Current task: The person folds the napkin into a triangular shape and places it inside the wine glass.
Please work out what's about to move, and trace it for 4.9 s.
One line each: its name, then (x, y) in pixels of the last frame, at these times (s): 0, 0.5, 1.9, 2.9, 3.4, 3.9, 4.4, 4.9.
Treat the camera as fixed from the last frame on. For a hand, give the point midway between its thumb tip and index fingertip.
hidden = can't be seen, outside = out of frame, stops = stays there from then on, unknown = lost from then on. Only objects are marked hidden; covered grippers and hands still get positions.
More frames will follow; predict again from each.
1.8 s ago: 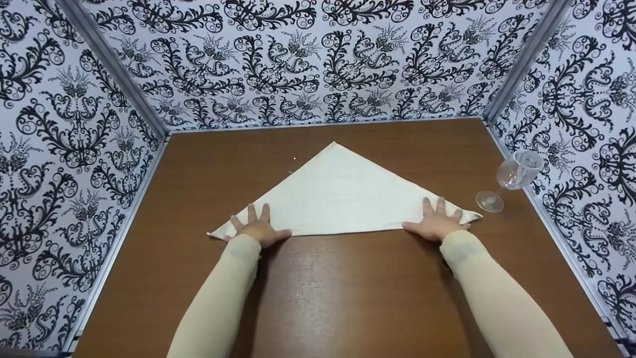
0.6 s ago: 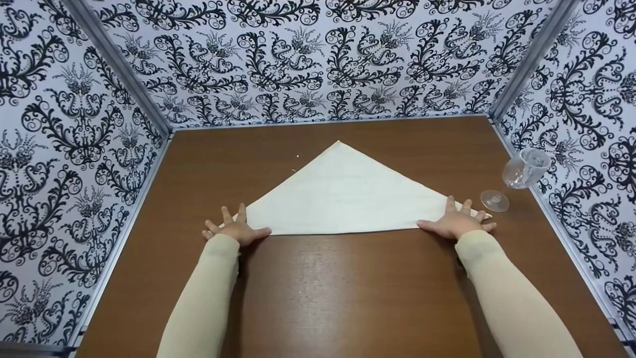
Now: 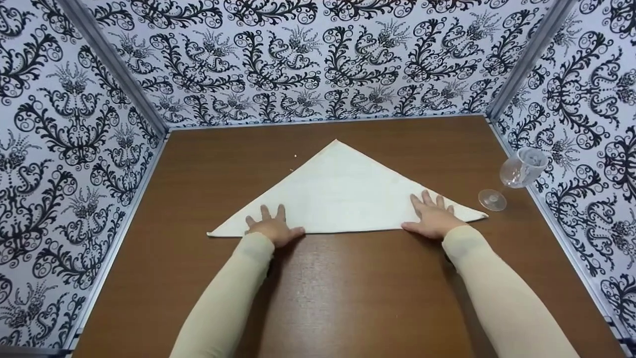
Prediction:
left hand: (293, 220) (292, 217) (317, 208) (315, 206) (333, 208) (332, 208) (330, 207) (345, 208)

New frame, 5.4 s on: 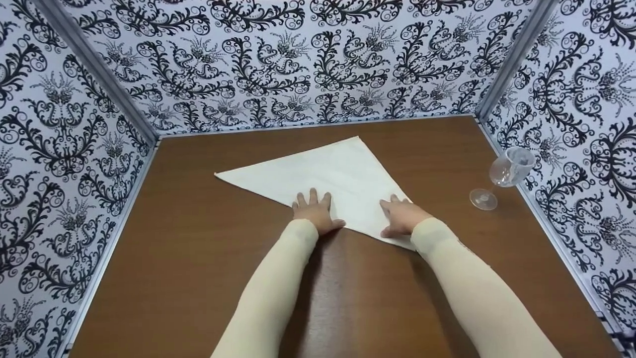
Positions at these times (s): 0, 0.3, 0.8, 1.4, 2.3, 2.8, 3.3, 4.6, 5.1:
cream cloth napkin: (340, 188) (340, 187) (342, 186) (343, 182) (348, 178) stops
left hand: (338, 210) (338, 208) (340, 211) (345, 210) (343, 206) (347, 210) (350, 212) (360, 226) (370, 235)

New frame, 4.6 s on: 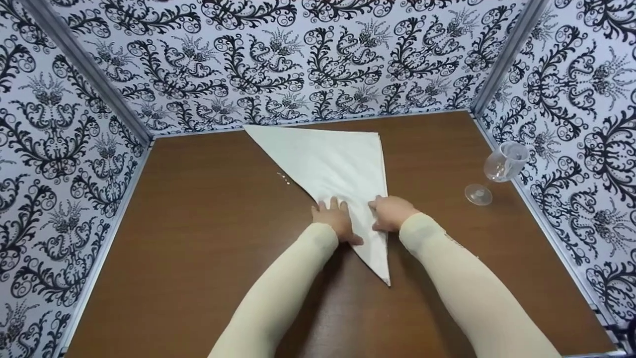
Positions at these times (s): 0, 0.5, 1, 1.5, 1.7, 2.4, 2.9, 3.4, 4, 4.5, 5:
cream cloth napkin: (342, 175) (342, 176) (342, 178) (341, 181) (342, 182) (340, 186) (342, 188) (346, 191) stops
left hand: (356, 224) (366, 232) (360, 234) (353, 236) (353, 232) (346, 228) (339, 229) (334, 231) (331, 226) stops
right hand: (373, 219) (370, 209) (371, 212) (372, 208) (371, 211) (373, 206) (378, 205) (381, 210) (380, 216) (380, 217) (379, 205)

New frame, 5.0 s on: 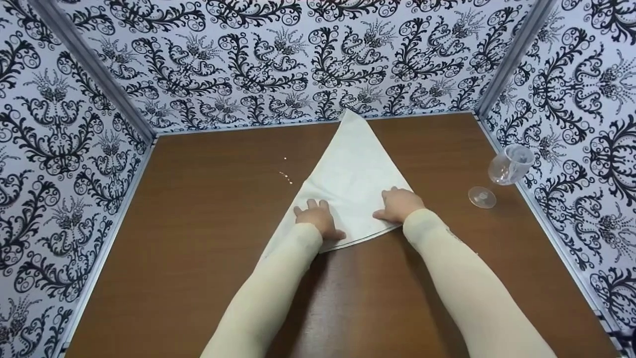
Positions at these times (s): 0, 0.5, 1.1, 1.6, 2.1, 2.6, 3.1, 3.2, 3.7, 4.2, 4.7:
right hand: (381, 206) (382, 221) (382, 207) (382, 218) (376, 209) (375, 210) unknown

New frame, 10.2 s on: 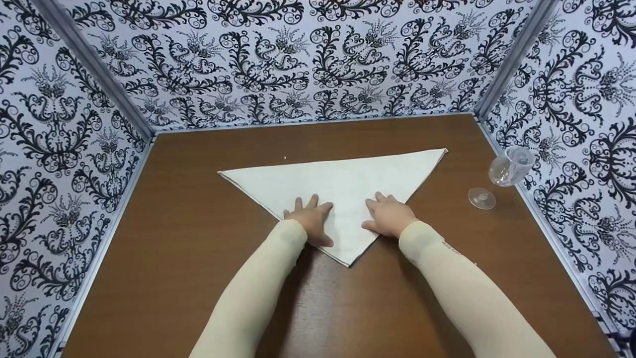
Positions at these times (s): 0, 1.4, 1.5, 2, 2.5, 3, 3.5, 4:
right hand: (367, 215) (355, 264) (354, 264) (354, 257) (354, 253) (352, 243) (352, 248) (359, 254)

